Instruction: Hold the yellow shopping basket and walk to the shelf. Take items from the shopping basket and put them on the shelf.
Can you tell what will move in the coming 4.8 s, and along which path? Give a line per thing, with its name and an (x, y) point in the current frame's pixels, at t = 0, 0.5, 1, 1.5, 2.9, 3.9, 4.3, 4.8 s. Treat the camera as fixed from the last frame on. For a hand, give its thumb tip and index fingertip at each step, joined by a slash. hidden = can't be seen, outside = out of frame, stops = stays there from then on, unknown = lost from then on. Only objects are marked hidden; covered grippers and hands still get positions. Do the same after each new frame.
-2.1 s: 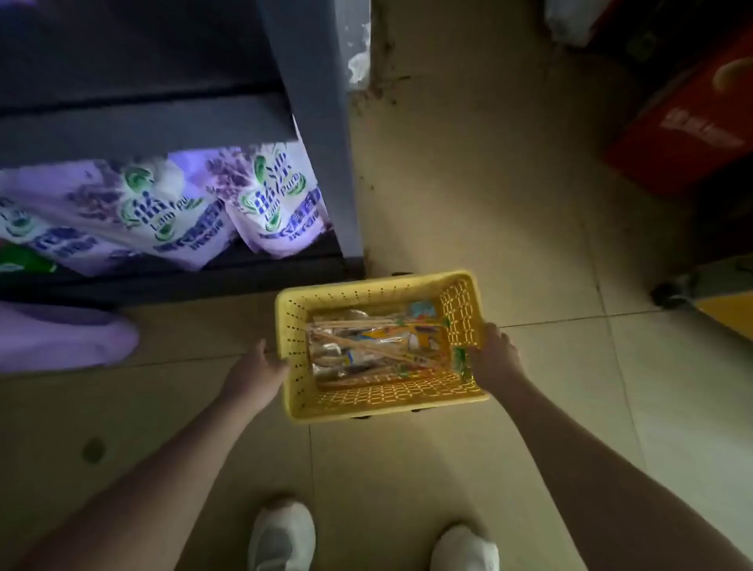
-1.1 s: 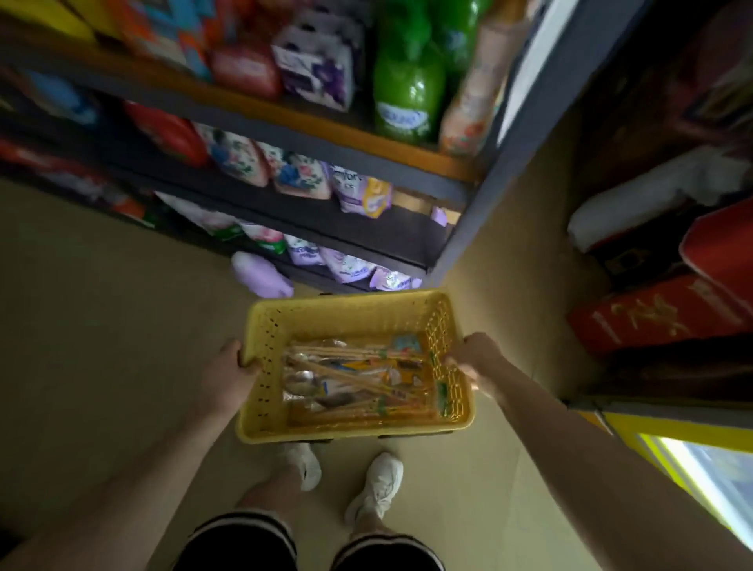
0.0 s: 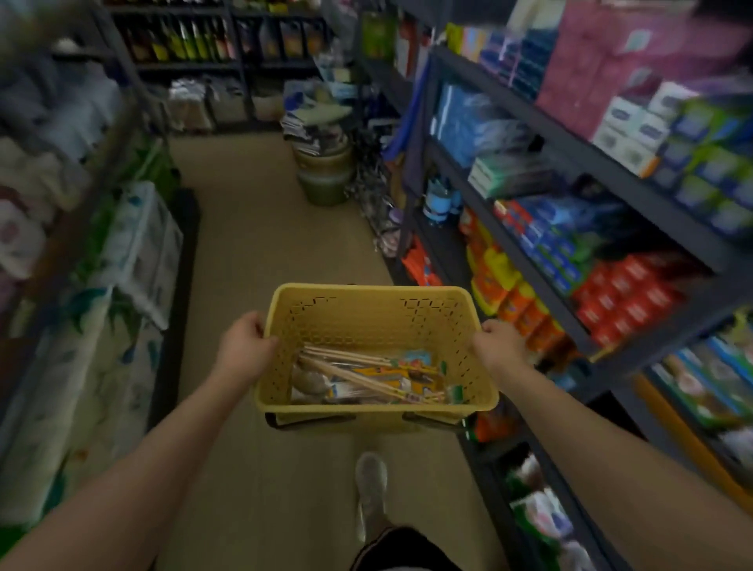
yellow shopping basket: (376, 352) (323, 185) (312, 103) (330, 67) (325, 99) stops
chopstick pack with green tag: hidden hidden hidden hidden hidden (320, 109) (336, 83) (341, 92)
left hand: (279, 336)/(278, 333) (255, 169)/(252, 168) (262, 78)/(261, 76) (290, 43)/(289, 39) (300, 75)/(299, 76) (300, 74)/(303, 78) (310, 90)/(314, 95) (312, 106)/(321, 107)
right hand: (471, 339)/(479, 343) (380, 165)/(387, 158) (355, 96)/(358, 93) (363, 58)/(367, 64) (349, 91)/(354, 97) (322, 108)/(324, 112) (333, 87)/(330, 82) (334, 95)/(332, 95)

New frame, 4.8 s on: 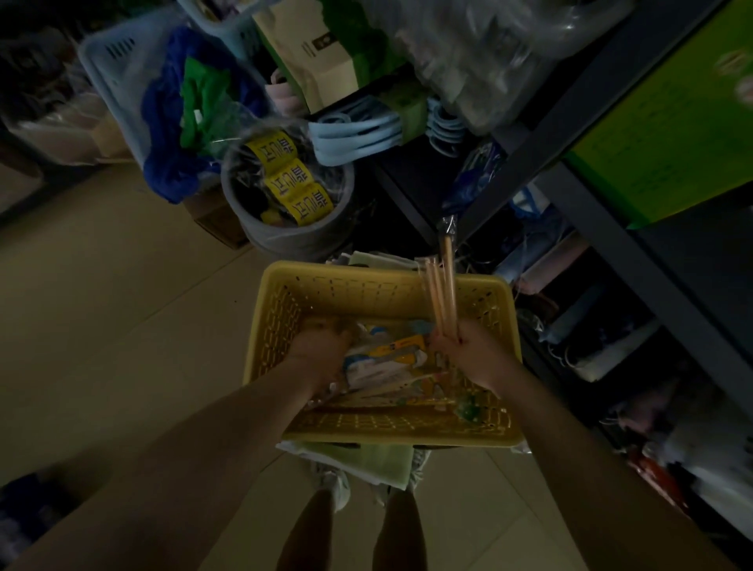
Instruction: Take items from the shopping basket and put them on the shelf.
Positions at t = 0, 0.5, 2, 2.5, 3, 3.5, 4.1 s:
left hand: (346, 371)/(358, 327) (370, 373)/(368, 339) unknown
right hand: (431, 336)/(427, 343) (440, 324)/(431, 327) unknown

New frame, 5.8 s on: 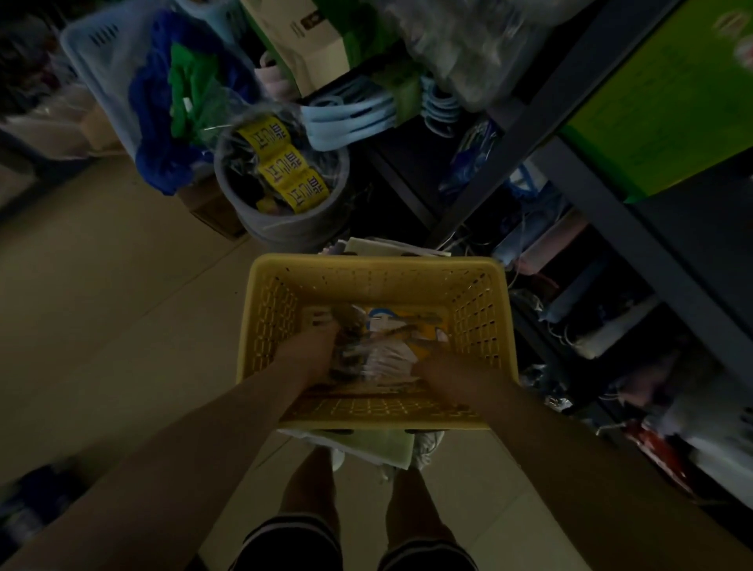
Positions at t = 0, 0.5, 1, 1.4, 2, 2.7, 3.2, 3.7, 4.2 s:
chopstick pack with green tag: hidden hidden (427, 364) (434, 373) (472, 372) hidden hidden hidden hidden
left hand: (341, 352)/(341, 331) (341, 353)/(368, 322) (353, 365)/(350, 316) (344, 350)/(350, 324) (353, 309)/(347, 321) unknown
right hand: (425, 376)/(420, 375) (431, 380)/(433, 384) (447, 349)/(438, 341) (468, 362)/(460, 362) (506, 375)/(496, 371) outside unknown

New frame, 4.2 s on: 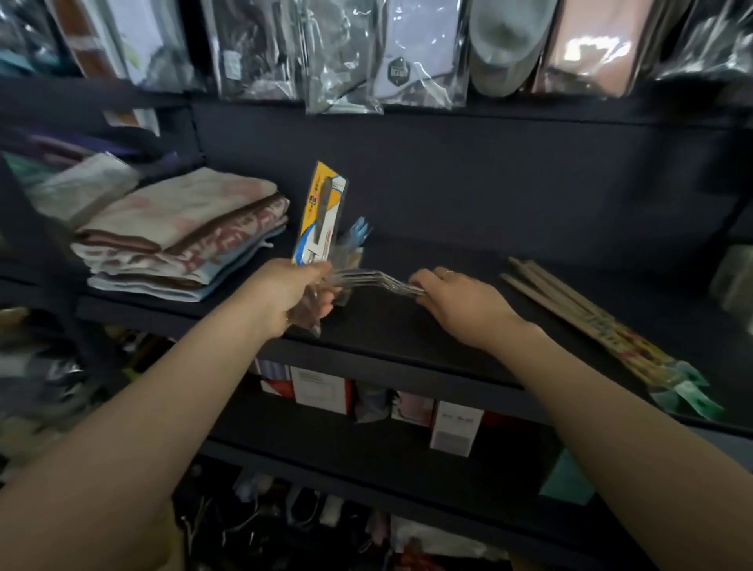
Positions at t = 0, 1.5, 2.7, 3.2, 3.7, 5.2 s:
spoon pack with yellow card: (318, 235) (298, 276) stops
bunch of spoon packs with white cards: (376, 283) hidden hidden hidden hidden (356, 287)
left hand: (331, 261)/(330, 274) outside/(80, 546) outside outside outside outside
right hand: (415, 293)/(412, 279) (109, 526)/(121, 532) outside outside outside (113, 428)/(108, 460)

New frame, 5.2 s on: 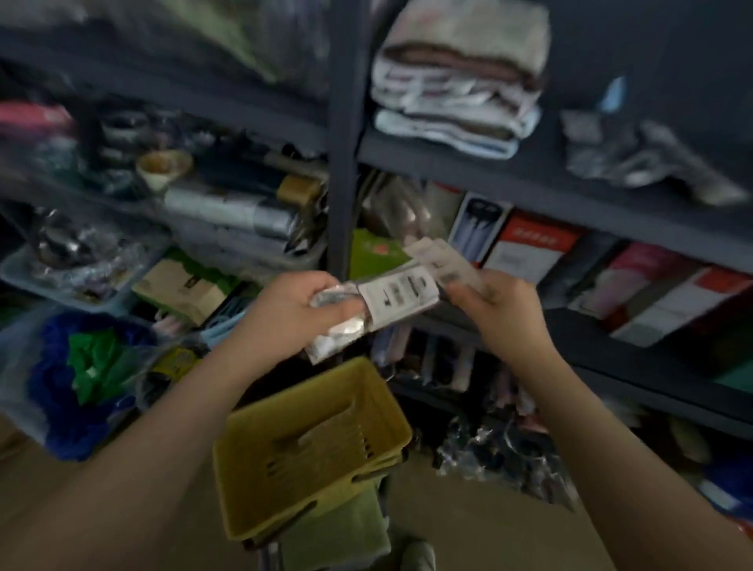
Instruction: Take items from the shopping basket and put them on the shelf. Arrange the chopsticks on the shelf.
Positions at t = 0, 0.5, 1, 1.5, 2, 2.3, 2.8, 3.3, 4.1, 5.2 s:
bunch of carded spoon packs: (376, 306) (605, 111) (562, 134) (555, 132) stops
spoon pack with white card: (449, 268) (686, 167) (644, 148) (661, 132) stops
spoon pack with yellow card: (320, 430) (320, 430) (320, 430) (320, 430) (320, 430) (320, 430) (317, 464) (330, 392) (595, 106) (550, 117)
left hand: (363, 301)/(349, 315) (593, 89)/(595, 112) (568, 127)/(546, 126) (432, 281)/(439, 267) (254, 454)/(263, 439) (233, 492)/(229, 495) (239, 515)/(238, 495) (317, 395)/(310, 378) (608, 125)/(595, 129) outside
right hand: (452, 284)/(470, 313) (709, 163)/(703, 153) (662, 139)/(664, 136) (505, 255)/(481, 259) (323, 429)/(316, 423) (317, 437)/(313, 427) (327, 448)/(323, 439) (334, 385)/(339, 381) (708, 169)/(717, 161) outside

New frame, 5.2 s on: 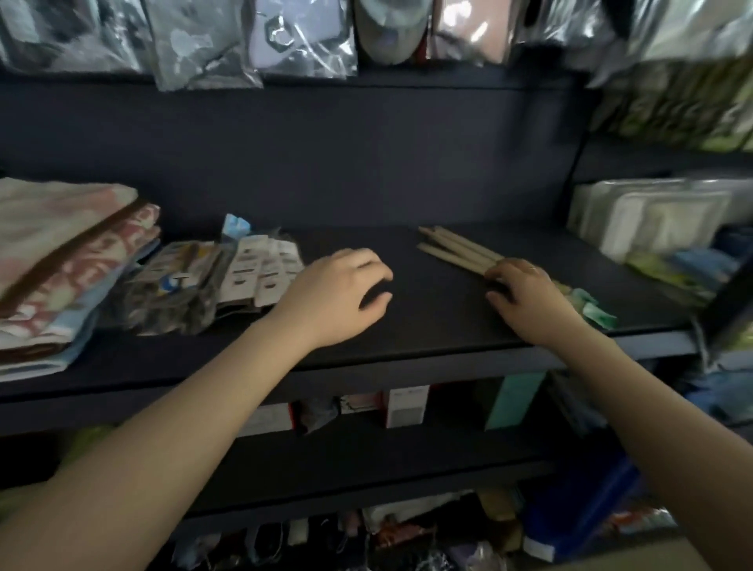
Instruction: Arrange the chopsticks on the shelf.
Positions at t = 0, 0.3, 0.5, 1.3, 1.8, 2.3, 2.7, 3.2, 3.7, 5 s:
chopstick pack with green tag: (512, 268) (509, 259) (515, 254) (568, 260) (579, 260) (629, 247) (703, 231) (703, 231) (703, 231) (713, 238)
chopstick pack with green tag: hidden hidden hidden (535, 269) (539, 269) (539, 269) (568, 269) (588, 264) stops
chopstick pack with green tag: hidden hidden hidden (459, 281) (511, 280) (511, 280) (511, 280) (527, 267) (551, 275) (556, 273)
chopstick pack with green tag: (500, 277) (501, 270) (498, 264) (457, 282) (457, 288) (505, 281) (508, 282) (473, 293) (497, 283) (563, 270)
left hand: (390, 290)/(392, 272) (478, 271)/(478, 256) (493, 277)/(483, 248) (474, 259)/(449, 240) (467, 288)/(461, 260) (521, 286)/(503, 254) (522, 286)/(506, 253) (501, 276)/(473, 266) (498, 265)/(496, 262) (586, 299)/(562, 262)
right hand: (487, 296)/(485, 278) (505, 276)/(507, 264) (501, 275)/(504, 261) (502, 267)/(504, 266) (543, 260)/(531, 256) (568, 254)/(564, 245) (554, 270)/(539, 266) (533, 276)/(521, 270) (564, 263)/(552, 258) (574, 272)/(562, 268)

